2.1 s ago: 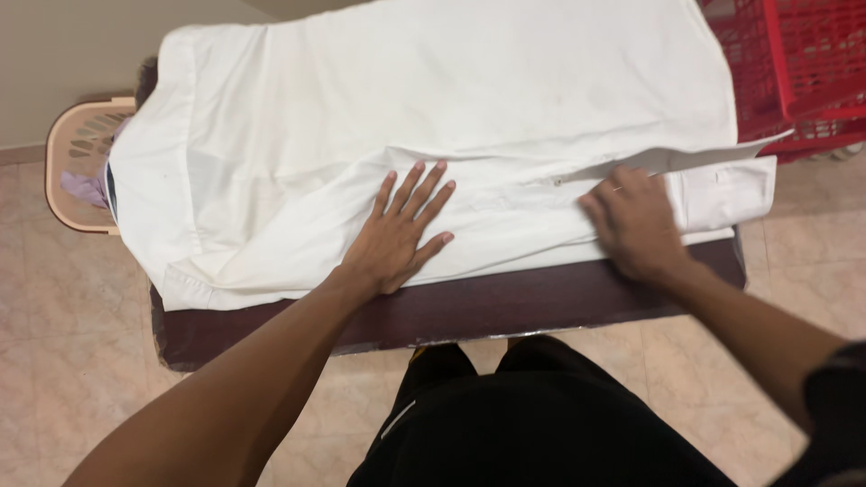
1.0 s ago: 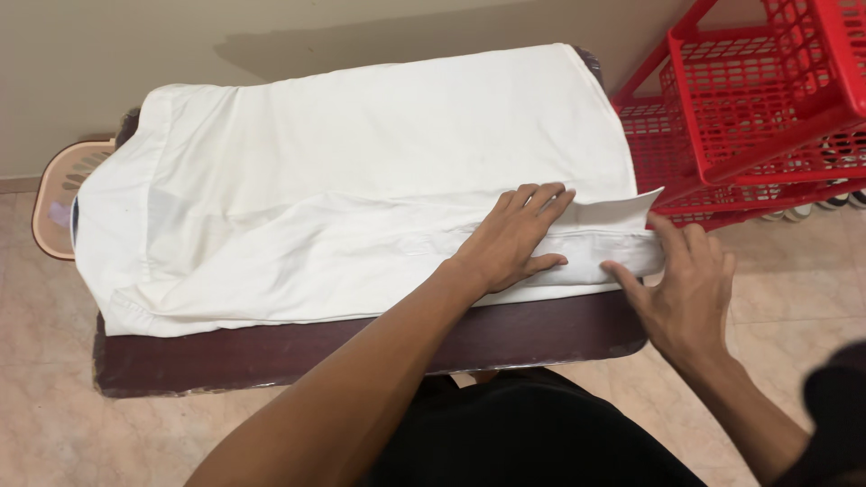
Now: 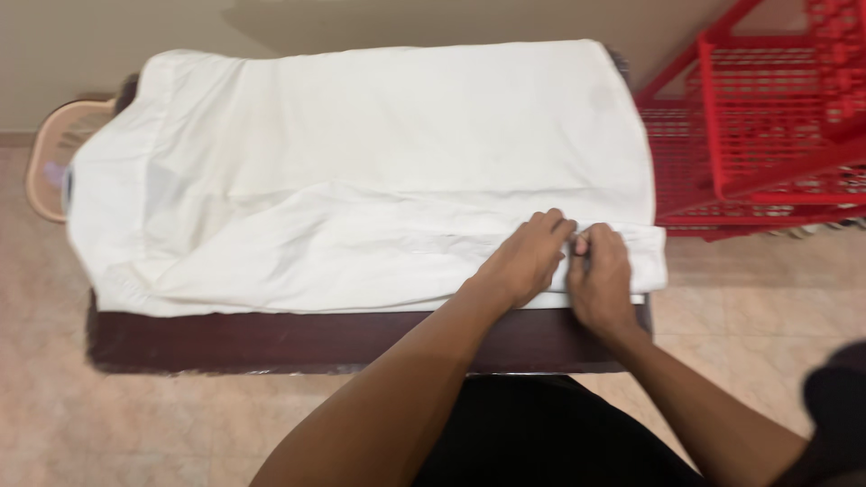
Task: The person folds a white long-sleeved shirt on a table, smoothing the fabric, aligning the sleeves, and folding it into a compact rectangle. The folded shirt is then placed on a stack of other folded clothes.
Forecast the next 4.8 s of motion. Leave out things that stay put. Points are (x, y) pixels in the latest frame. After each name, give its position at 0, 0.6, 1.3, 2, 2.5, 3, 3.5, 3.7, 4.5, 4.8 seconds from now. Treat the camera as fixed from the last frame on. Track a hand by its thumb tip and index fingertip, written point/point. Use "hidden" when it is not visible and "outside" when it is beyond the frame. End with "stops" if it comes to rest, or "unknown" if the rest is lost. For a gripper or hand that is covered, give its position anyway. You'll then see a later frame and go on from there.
white long-sleeved shirt: (365, 179) (343, 177) (360, 180) (367, 210) (373, 227) (392, 227) (404, 249) (399, 247) (390, 265) (388, 266)
left hand: (549, 258)/(563, 232) (270, 267)/(236, 223) (171, 283)/(172, 305) (175, 351)/(168, 376) (143, 383)/(128, 405) (200, 128)/(190, 105) (236, 77)/(281, 37) (276, 77)/(324, 52) (202, 170)/(226, 136) (207, 219)/(224, 171)
right hand: (571, 251)/(574, 248) (570, 241)/(594, 250) (618, 264)/(649, 285) (627, 312)/(660, 324) (693, 281)/(694, 280) (557, 65)/(555, 52) (565, 75)/(549, 45) (562, 70)/(546, 42) (608, 159)/(608, 146) (576, 233)/(579, 211)

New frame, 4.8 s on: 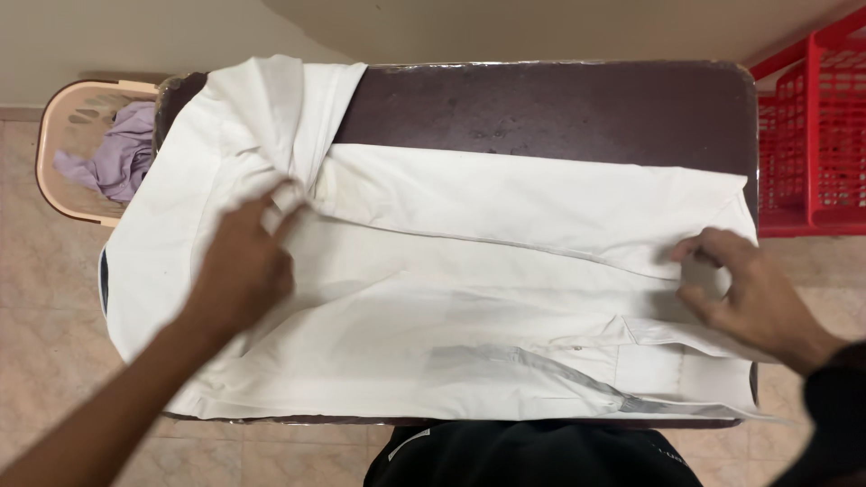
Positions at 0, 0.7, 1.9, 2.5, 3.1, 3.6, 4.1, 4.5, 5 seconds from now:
white long-sleeved shirt: (433, 277) (433, 274) (439, 286) (484, 273) (429, 273) (386, 245) (365, 244) (369, 243) (408, 273)
left hand: (273, 253)/(294, 201) (284, 62)/(287, 25) (353, 236)/(382, 199) (499, 143)/(418, 102) (551, 61)/(607, 46) (570, 191)/(606, 173) (562, 181)/(579, 161) (580, 179)/(597, 159) (261, 263)/(281, 200)
right hand: (674, 287)/(677, 260) (436, 89)/(440, 116) (469, 104)/(484, 150) (510, 122)/(488, 132) (597, 218)/(616, 251) (613, 192)/(601, 216) (623, 181)/(631, 193) (639, 173)/(648, 206) (773, 149)/(753, 159)

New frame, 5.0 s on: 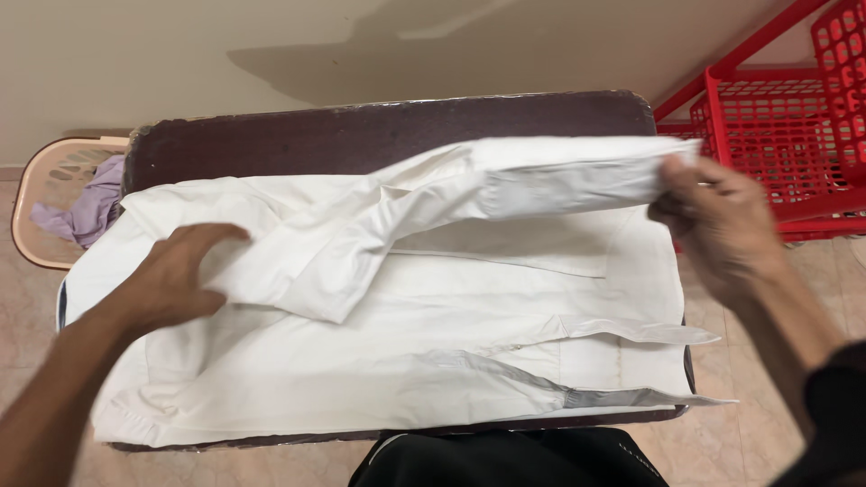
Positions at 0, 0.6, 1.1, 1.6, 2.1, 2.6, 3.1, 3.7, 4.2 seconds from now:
left hand: (220, 292)/(241, 230) (135, 222)/(148, 206) (153, 221)/(171, 210) (276, 198)/(253, 168) (317, 281)/(328, 234) (267, 318)/(279, 265) (242, 242)/(249, 252) (255, 239)/(263, 253) (258, 245)/(267, 259)
right hand: (674, 161)/(662, 171) (769, 190)/(763, 197) (726, 171)/(733, 185) (676, 177)/(691, 190) (684, 195)/(706, 211) (667, 227)/(692, 246) (621, 226)/(644, 241) (612, 255)/(631, 280) (594, 250)/(611, 280)

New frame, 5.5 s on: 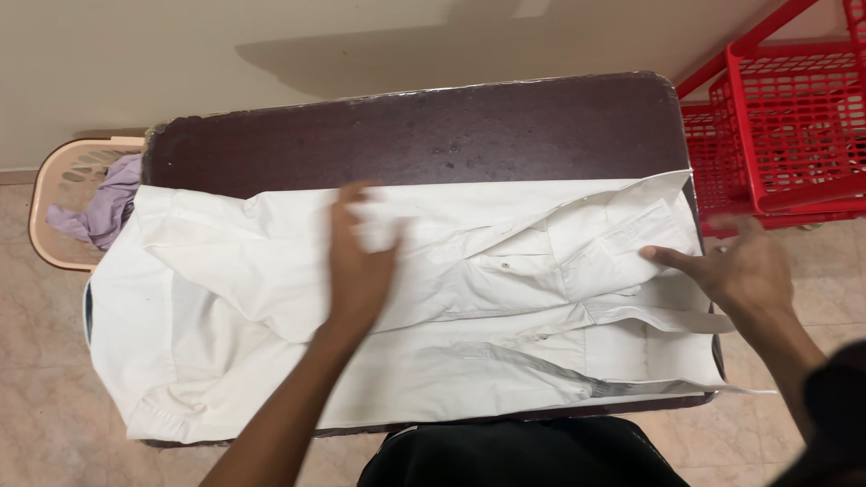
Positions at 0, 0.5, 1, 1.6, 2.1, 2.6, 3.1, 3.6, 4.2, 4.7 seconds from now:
white long-sleeved shirt: (403, 304) (394, 282) (404, 289) (410, 294) (392, 298) (412, 294) (412, 295) (407, 292) (399, 280) (420, 294)
left hand: (401, 229)/(364, 193) (587, 196)/(625, 179) (599, 263)/(606, 232) (362, 291)/(347, 236) (291, 324)/(260, 326) (324, 364)/(304, 346) (312, 378)/(304, 346) (282, 396)/(300, 352) (312, 326)/(302, 303) (393, 312)/(386, 262)
right hand: (653, 256)/(699, 245) (684, 224)/(710, 244) (690, 185)/(688, 182) (599, 232)/(604, 215) (593, 318)/(610, 283) (574, 318)/(584, 295) (577, 339)/(590, 312) (597, 341)/(601, 327) (614, 353)/(604, 273) (685, 335)/(698, 290)

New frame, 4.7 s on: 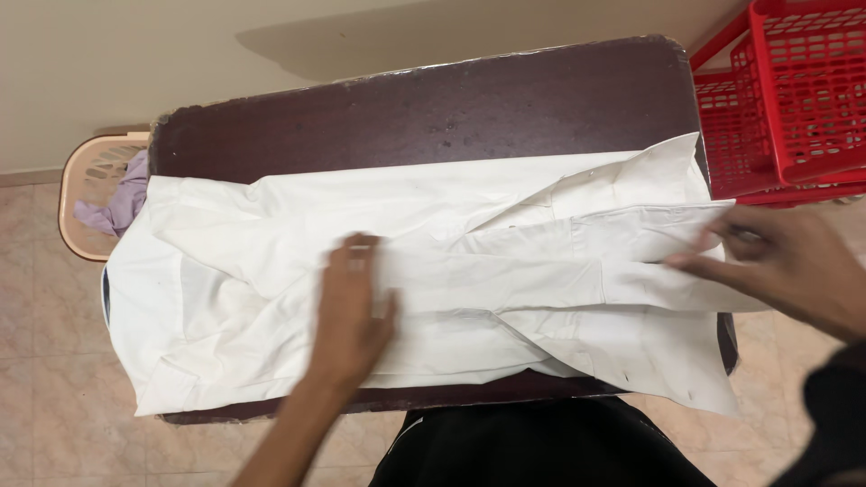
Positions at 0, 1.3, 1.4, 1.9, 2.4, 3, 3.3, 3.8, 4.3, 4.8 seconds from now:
white long-sleeved shirt: (419, 277) (441, 278) (447, 270) (455, 270) (458, 259) (507, 216) (476, 216) (488, 219) (490, 228) (498, 238)
left hand: (393, 296)/(384, 246) (689, 223)/(680, 130) (675, 201)/(699, 154) (679, 231)/(649, 211) (696, 351)/(703, 210) (835, 283)/(694, 202) (672, 355)/(618, 373) (658, 259)/(623, 335) (685, 268)/(633, 308) (600, 304)/(537, 331)
right hand: (693, 310)/(707, 264) (681, 296)/(727, 274) (677, 296)/(723, 279) (677, 274)/(723, 267) (708, 166)/(714, 152) (676, 104)/(662, 94) (662, 95)/(650, 94) (648, 168)/(661, 117) (657, 170)/(662, 137) (581, 118)/(612, 99)

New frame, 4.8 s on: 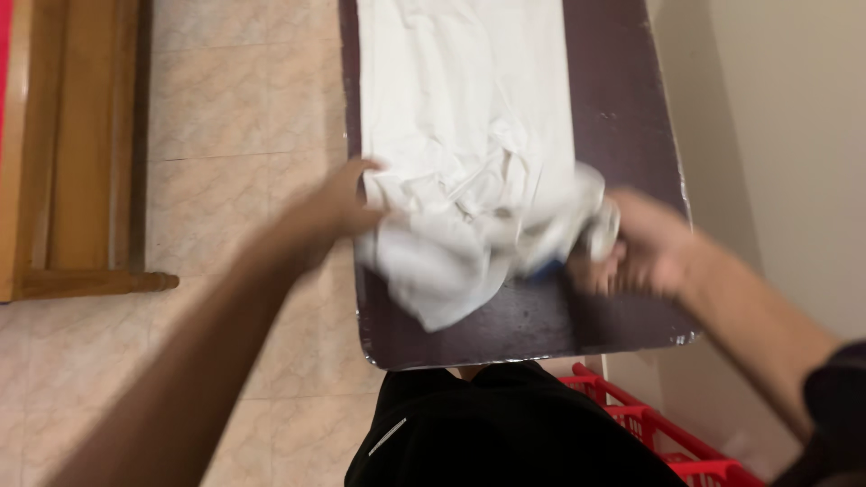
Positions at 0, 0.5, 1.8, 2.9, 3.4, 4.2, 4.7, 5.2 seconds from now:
white long-sleeved shirt: (467, 129) (486, 113) (477, 121) (484, 156) (494, 157) (508, 92) (482, 91) (467, 120)
left hand: (409, 222)/(383, 189) (410, 84)/(431, 109) (432, 111)/(409, 86) (406, 223)/(380, 215) (371, 273)/(398, 220) (432, 57)/(377, 67) (429, 138)/(413, 130) (401, 166)/(389, 178)
right hand: (576, 212)/(593, 226) (617, 72)/(543, 112) (563, 99)/(574, 88) (575, 217)/(596, 238) (647, 216)/(648, 227) (609, 30)/(589, 66) (575, 103)/(607, 118) (569, 142)/(592, 160)

